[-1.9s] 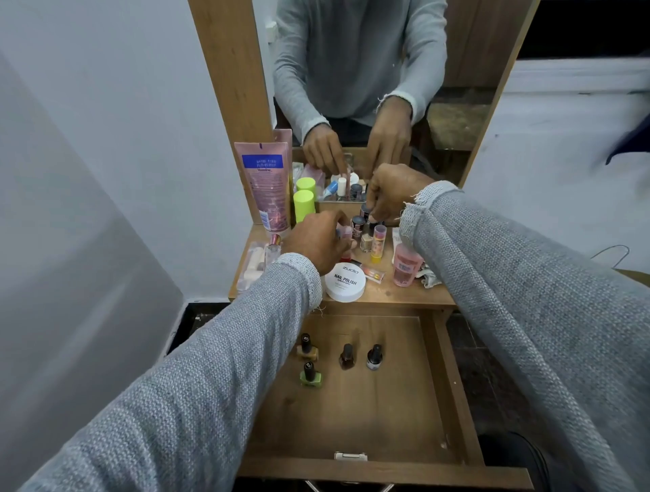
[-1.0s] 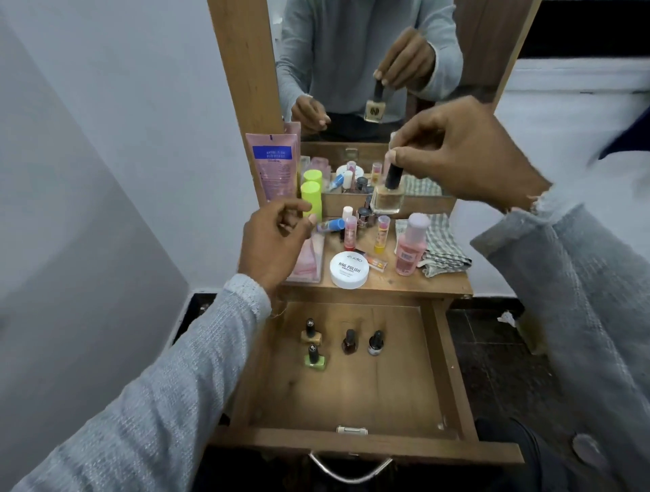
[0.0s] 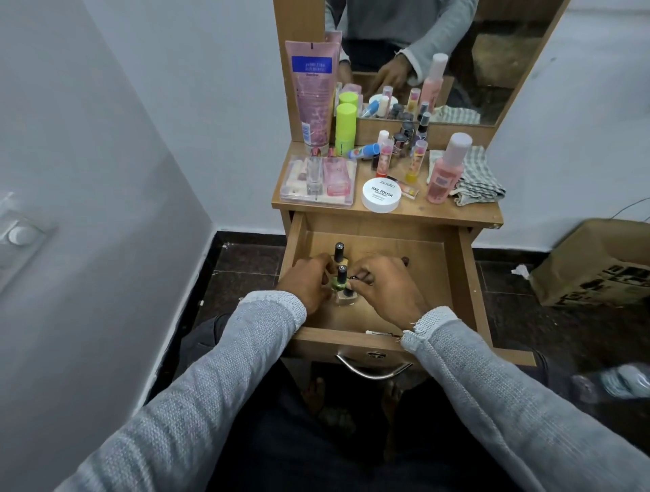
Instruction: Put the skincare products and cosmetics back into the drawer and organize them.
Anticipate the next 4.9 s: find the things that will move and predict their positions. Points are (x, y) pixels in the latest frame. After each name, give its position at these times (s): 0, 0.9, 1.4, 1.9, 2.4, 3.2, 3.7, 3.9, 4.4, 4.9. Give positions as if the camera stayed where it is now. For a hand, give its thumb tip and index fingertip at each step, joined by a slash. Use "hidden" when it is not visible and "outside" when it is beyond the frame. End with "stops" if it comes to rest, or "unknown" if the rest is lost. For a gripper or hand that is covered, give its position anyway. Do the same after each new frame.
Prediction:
clear nail polish bottle with black cap: (347, 293) (346, 290) (337, 273) (328, 260) (312, 245) stops
green nail polish bottle: (341, 278) (342, 276) (335, 259) (328, 247) (313, 231) (314, 233) stops
mustard yellow nail polish bottle: (339, 255) (340, 256) (336, 247) (329, 235) (314, 221) (314, 222) stops
dark brown nail polish bottle: (376, 264) (376, 264) (376, 264) (376, 264) (376, 264) (376, 264) (376, 264) (376, 265) (375, 267) (364, 269)
silver nail polish bottle with black cap: (404, 262) (404, 262) (404, 262) (404, 262) (404, 262) (404, 262) (404, 262) (404, 262) (400, 269) (390, 268)
left hand: (331, 290)/(334, 271) (334, 297)/(328, 258) (328, 283)/(324, 258) (315, 265)/(315, 241) (299, 251)/(305, 229) (302, 251)/(303, 226) (302, 256)/(305, 231) (308, 257)/(309, 230) (373, 277)/(370, 250) (357, 278)/(370, 271)
right hand: (348, 282)/(346, 277) (348, 303)/(347, 269) (335, 289)/(339, 267) (323, 273)/(331, 248) (312, 256)/(314, 235) (315, 253)/(322, 229) (319, 259)/(327, 232) (349, 261)/(349, 244) (396, 277)/(395, 258) (387, 281)/(387, 260)

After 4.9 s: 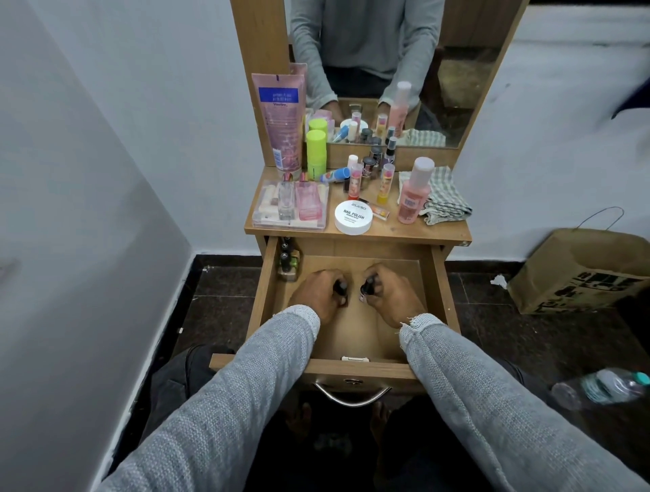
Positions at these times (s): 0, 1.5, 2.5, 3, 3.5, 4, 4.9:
dark brown nail polish bottle: (340, 291) (331, 302) stops
silver nail polish bottle with black cap: (367, 288) (353, 292) stops
dark nail polish bottle with white cap: (350, 170) (350, 170) (350, 170) (353, 159) (355, 148) (376, 200) (371, 286)
left hand: (334, 300)/(346, 293) (320, 310)/(334, 303) (317, 306)/(333, 298) (315, 309)/(337, 289) (318, 302)/(337, 282) (317, 303)/(337, 284) (333, 309)/(341, 295)
right hand: (365, 302)/(363, 281) (359, 305)/(353, 297) (368, 255)/(368, 251) unknown

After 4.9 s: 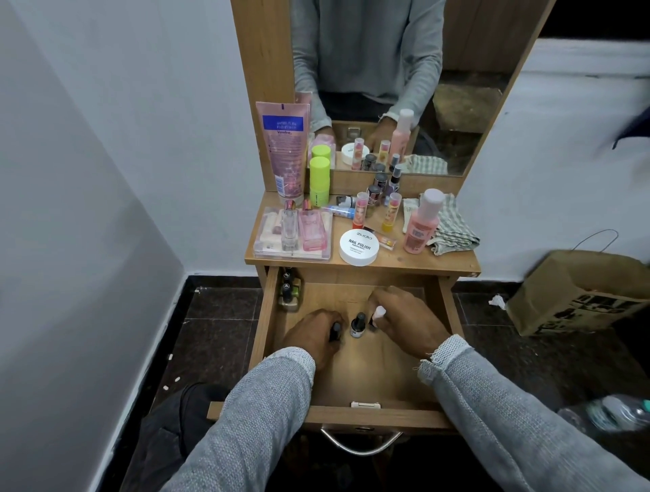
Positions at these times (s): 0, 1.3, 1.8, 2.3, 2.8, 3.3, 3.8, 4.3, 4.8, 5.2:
dark brown nail polish bottle: (335, 333) (334, 337) (337, 339) (336, 342) (336, 342) (336, 342) (335, 343) (325, 303) (314, 294) (309, 290)
silver nail polish bottle with black cap: (357, 325) (357, 325) (346, 325) (336, 323) (325, 316) (319, 318) (316, 325) stops
dark nail polish bottle with white cap: (377, 318) (370, 316) (352, 309) (339, 306) (323, 291) (318, 289) (318, 289) (318, 289) (314, 282) (309, 278)
left hand: (338, 342)/(345, 326) (320, 347)/(337, 330) (317, 335)/(332, 321) (318, 338)/(328, 324) (319, 324)/(320, 312) (324, 325)/(317, 308) (319, 335)/(308, 319) (314, 340)/(308, 321) (311, 339)/(309, 317) (309, 337)/(308, 318)
right hand: (377, 321)/(369, 308) (369, 334)/(366, 319) (360, 321)/(350, 312) (343, 319)/(343, 315) (334, 305)/(325, 302) (336, 311)/(332, 294) (333, 360)/(334, 339) (322, 320)/(331, 305) (310, 312)/(318, 286) (306, 308)/(311, 295)

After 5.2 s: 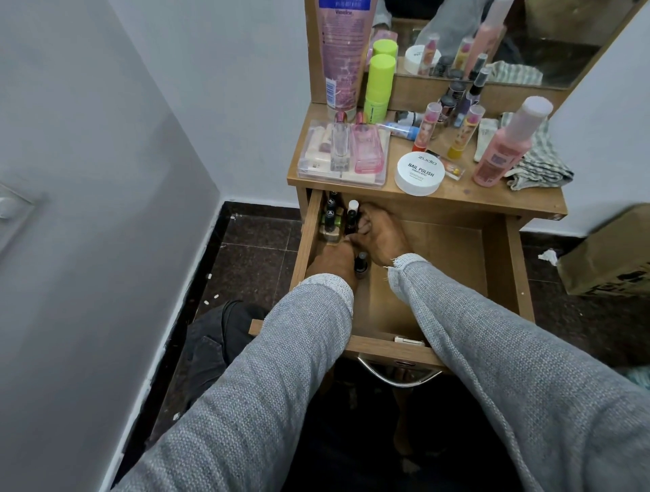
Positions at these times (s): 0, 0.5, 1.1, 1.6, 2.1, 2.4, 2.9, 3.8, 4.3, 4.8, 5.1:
silver nail polish bottle with black cap: (362, 263) (362, 263) (362, 263) (355, 239) (351, 232) stops
pink lip balm with red base: (427, 127) (427, 127) (427, 127) (427, 127) (427, 127) (427, 127) (427, 127) (427, 127) (427, 127) (426, 131) (422, 73)
thin metal pin: hidden hidden hidden hidden hidden hidden hidden hidden (411, 121) (344, 95) (320, 94)
left hand: (349, 269)/(348, 250) (355, 273)/(349, 248) (346, 266)/(339, 254) (342, 264)/(337, 254) (344, 268)/(339, 254) (344, 267)/(337, 252) (343, 267)/(338, 254) (395, 248)/(392, 248) (422, 127)/(423, 123) (362, 105)/(361, 97) (337, 103)/(336, 95)
right hand: (347, 240)/(354, 227) (346, 239)/(354, 213) (368, 285)/(370, 253) (352, 252)/(358, 246) (346, 245)/(368, 251) (346, 244)/(363, 249) (345, 242)/(356, 246) (412, 153)/(414, 153) (481, 79)/(477, 68) (431, 115)/(424, 104) (430, 60)/(426, 52)

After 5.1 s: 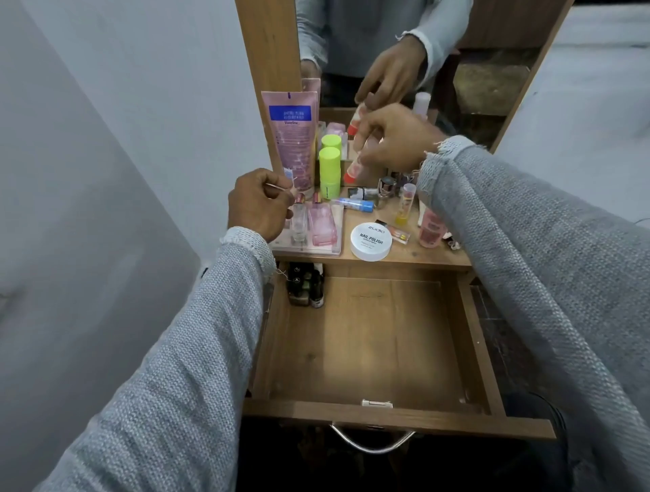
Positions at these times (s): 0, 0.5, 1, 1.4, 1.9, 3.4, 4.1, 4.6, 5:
pink lip balm with red base: (357, 165) (341, 171) (320, 186) (315, 186) (325, 191) (336, 246) (348, 319) (361, 313) (363, 314)
blue lip balm tube: (354, 204) (354, 204) (354, 204) (343, 200) (347, 181) (349, 247) (354, 327) (362, 326) (362, 327)
yellow lip balm tube: (404, 205) (404, 205) (404, 205) (404, 205) hidden (397, 188) (373, 326) (364, 337) (364, 338)
thin metal pin: (275, 187) (290, 189) (304, 191) (299, 192) (304, 198) (323, 246) hidden hidden hidden
left hand: (291, 192)/(289, 186) (348, 181)/(339, 165) (331, 191)/(319, 178) (322, 185)/(314, 178) (333, 187)/(327, 184) (351, 247)/(344, 238) (352, 336)/(353, 323) (362, 327)/(363, 311) (365, 333)/(364, 302)
right hand: (362, 156)/(358, 151) (343, 166)/(343, 144) (362, 179)/(358, 179) (356, 192)/(349, 186) (344, 185)/(348, 175) (404, 169)/(400, 159) (386, 325)/(379, 314) (381, 338)/(379, 316) (379, 334)/(378, 319)

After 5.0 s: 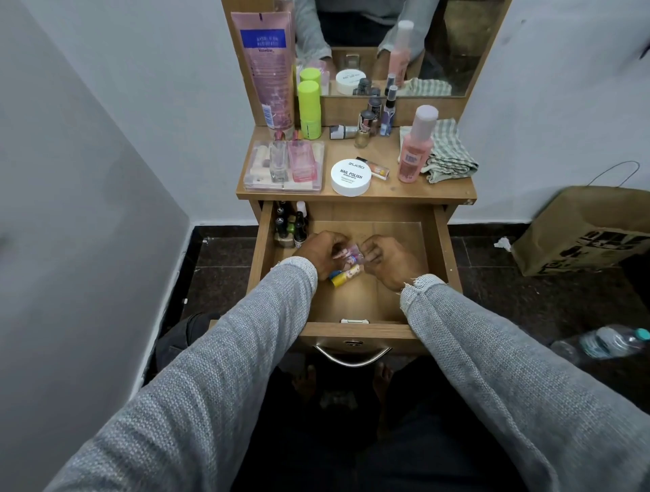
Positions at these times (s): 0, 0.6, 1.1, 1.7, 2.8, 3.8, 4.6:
pink lip balm with red base: (345, 252) (333, 258) (332, 236) (323, 224) stops
blue lip balm tube: (345, 264) (338, 264) (334, 244) (324, 233) stops
yellow lip balm tube: (347, 275) (343, 272) (335, 253) (324, 242) stops
slim beige makeup tube with black cap: (374, 167) (374, 167) (374, 167) (374, 167) (374, 167) (367, 162) (344, 139)
left hand: (347, 268)/(346, 241) (321, 281)/(319, 249) (318, 275)/(318, 252) (313, 271)/(318, 249) (319, 274)/(323, 242) (322, 275)/(324, 245) (312, 276)/(318, 250)
right hand: (361, 270)/(360, 255) (351, 280)/(336, 248) (339, 260)/(337, 229) (327, 254)/(332, 221) (333, 249)/(339, 222) (379, 181)/(373, 153) (360, 147)/(350, 131)

